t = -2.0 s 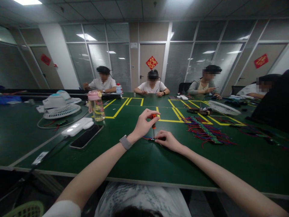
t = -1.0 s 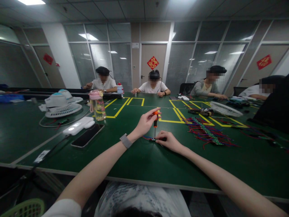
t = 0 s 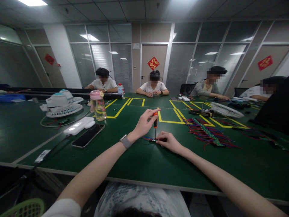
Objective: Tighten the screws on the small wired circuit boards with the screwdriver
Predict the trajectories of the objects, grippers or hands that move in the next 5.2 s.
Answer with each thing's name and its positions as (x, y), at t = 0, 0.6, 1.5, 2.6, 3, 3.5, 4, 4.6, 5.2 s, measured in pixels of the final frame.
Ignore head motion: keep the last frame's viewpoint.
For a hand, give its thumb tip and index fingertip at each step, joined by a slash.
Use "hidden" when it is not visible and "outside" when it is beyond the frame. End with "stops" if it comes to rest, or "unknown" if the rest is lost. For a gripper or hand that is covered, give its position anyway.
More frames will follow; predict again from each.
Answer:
orange and black screwdriver: (155, 124) (158, 124) (158, 124) (157, 125) (155, 124) (154, 125) (154, 123) (140, 112) (154, 135)
left hand: (158, 117)/(160, 111) (160, 120)/(166, 112) (162, 122)/(165, 114) (163, 122)/(165, 115) (161, 119)/(163, 112) (160, 119)/(161, 114) (158, 118)/(159, 109) (146, 110)/(145, 108) (155, 142)/(153, 139)

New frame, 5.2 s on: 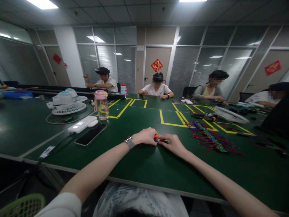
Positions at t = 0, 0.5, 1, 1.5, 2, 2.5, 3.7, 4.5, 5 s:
orange and black screwdriver: (156, 137) (157, 137) (158, 138) (157, 138) (150, 117) (149, 118) (152, 122) stops
small wired circuit board: (158, 140) (159, 142) (159, 143) (160, 142) (156, 143) (163, 154) (233, 164) (231, 165) (229, 155)
left hand: (156, 144)/(155, 141) (156, 145)/(156, 141) (158, 147)/(156, 142) (158, 147)/(156, 142) (159, 119)/(159, 118) (157, 119)/(157, 119) (159, 124)/(160, 125) stops
right hand: (160, 143)/(157, 142) (161, 143)/(158, 145) (161, 145)/(159, 146) (161, 141)/(161, 142) (160, 142)/(160, 143) (168, 153)/(170, 155) (239, 167)/(240, 169) (232, 169)/(231, 167) (232, 169)/(225, 159)

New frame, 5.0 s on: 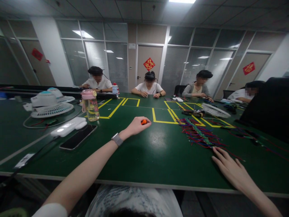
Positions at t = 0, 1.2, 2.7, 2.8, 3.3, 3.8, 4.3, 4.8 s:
orange and black screwdriver: (144, 122) (146, 123) (147, 126) (147, 126) (147, 127) (148, 127) (148, 127) (146, 124)
small wired circuit board: hidden hidden hidden hidden (173, 115) (171, 115) (168, 119) (153, 121)
right hand: (216, 160)/(211, 151) (228, 127)/(222, 124) (179, 117)/(180, 118) (179, 118)/(180, 118) (172, 115)/(172, 114) (171, 113)/(174, 114) (170, 115)/(172, 115) (154, 122)/(154, 121)

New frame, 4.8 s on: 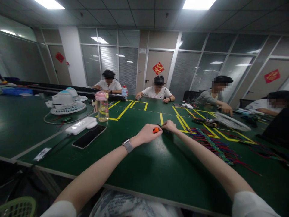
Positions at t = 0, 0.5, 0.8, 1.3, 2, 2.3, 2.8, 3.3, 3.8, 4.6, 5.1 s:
small wired circuit board: (161, 127) (152, 153) (151, 152) (151, 151) (151, 151) (151, 150) (150, 151) (152, 148) stops
left hand: (162, 132)/(163, 133) (153, 112)/(154, 118) (155, 115)/(155, 120) (158, 117)/(157, 122) (161, 121)/(165, 122) (166, 126)/(165, 125) (162, 123)/(163, 122) (164, 124)/(166, 123) (161, 122)/(165, 120) (165, 125)/(167, 122) (162, 123)/(163, 122)
right hand: (163, 128)/(163, 127) (157, 155)/(155, 153) (156, 154)/(153, 152) (154, 154)/(153, 152) (154, 153)/(153, 152) (154, 153)/(153, 151) (154, 153)/(153, 151) (155, 150)/(153, 149) stops

